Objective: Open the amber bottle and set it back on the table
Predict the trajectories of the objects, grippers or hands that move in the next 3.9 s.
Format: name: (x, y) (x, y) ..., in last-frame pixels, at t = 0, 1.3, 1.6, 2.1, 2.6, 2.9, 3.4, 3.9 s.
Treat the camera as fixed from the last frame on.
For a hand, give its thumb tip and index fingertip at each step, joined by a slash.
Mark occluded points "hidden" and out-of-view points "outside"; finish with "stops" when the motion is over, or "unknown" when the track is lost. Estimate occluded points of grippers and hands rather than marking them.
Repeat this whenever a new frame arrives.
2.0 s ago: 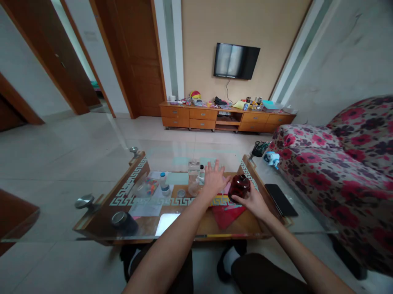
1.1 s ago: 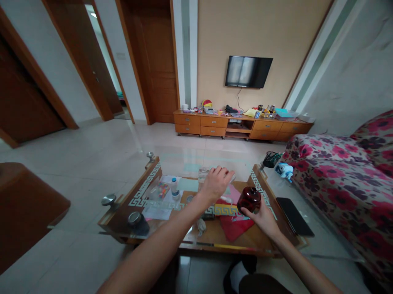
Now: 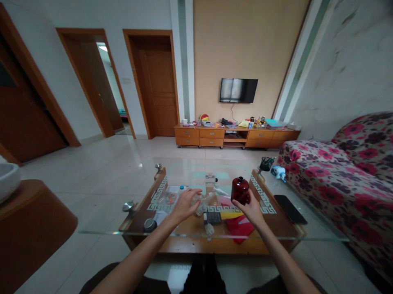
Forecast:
amber bottle: (240, 190) (219, 192) stops
clear square glass cup: (196, 205) (205, 202) stops
left hand: (199, 200)/(203, 192) (203, 210)/(200, 195) stops
right hand: (236, 199)/(241, 189) (230, 200)/(225, 185) stops

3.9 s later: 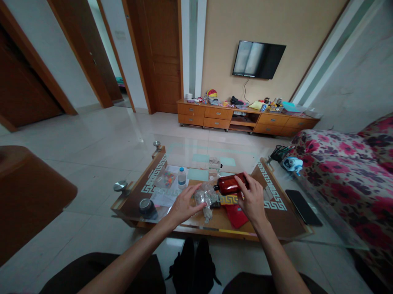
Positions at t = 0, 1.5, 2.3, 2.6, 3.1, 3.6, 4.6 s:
right hand: (244, 192)/(237, 177) (244, 191)/(236, 177) (243, 191)/(235, 178) (243, 190)/(234, 178) (243, 189)/(233, 178) (244, 191)/(231, 180) (241, 189)/(225, 181)

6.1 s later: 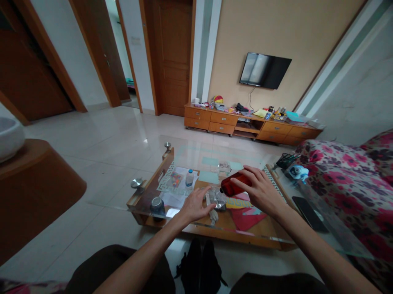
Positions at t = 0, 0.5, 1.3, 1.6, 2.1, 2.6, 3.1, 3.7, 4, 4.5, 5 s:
amber bottle: (235, 184) (233, 185) (228, 184) (225, 184) (221, 185) (220, 186) (220, 185) (221, 184) (223, 185) (231, 187) (276, 177)
right hand: (250, 188)/(232, 180) (247, 187)/(229, 180) (240, 189)/(224, 181) (232, 190)/(218, 182) (228, 189)/(214, 183) (226, 189)/(213, 184) (225, 188)/(213, 184) (225, 187)/(214, 184) (227, 187)/(215, 184) (247, 190)/(232, 176) (265, 187)/(276, 177)

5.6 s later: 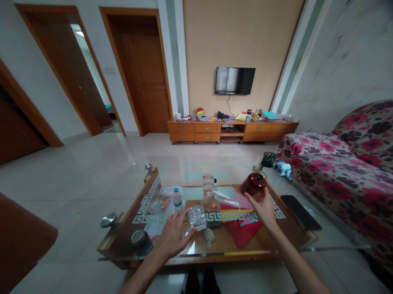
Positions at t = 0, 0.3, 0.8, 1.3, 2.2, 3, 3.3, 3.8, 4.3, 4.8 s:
amber bottle: (254, 185) (246, 187) (245, 187) (243, 187) (241, 187) (225, 183) stops
right hand: (247, 194)/(257, 185) (242, 196)/(252, 187) (241, 195)/(249, 187) (240, 196)/(249, 186) (239, 196)/(250, 183) (234, 201)/(234, 190) (233, 204)/(231, 194) (233, 205)/(231, 198) (232, 206)/(231, 201) (231, 210)/(230, 206)

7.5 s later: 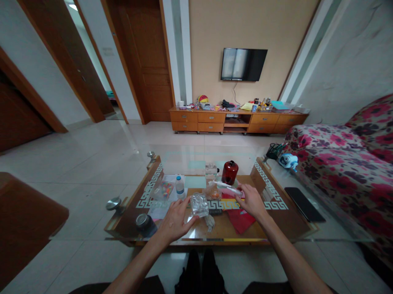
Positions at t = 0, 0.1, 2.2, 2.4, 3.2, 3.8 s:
white wrapped stick: (229, 189) (229, 189) (229, 193) (228, 193) (220, 192) (218, 186)
right hand: (237, 195)/(237, 189) (237, 195)/(237, 189) (243, 198)/(244, 185) (242, 201)/(241, 187) (227, 199)/(222, 193) (225, 187)/(223, 184)

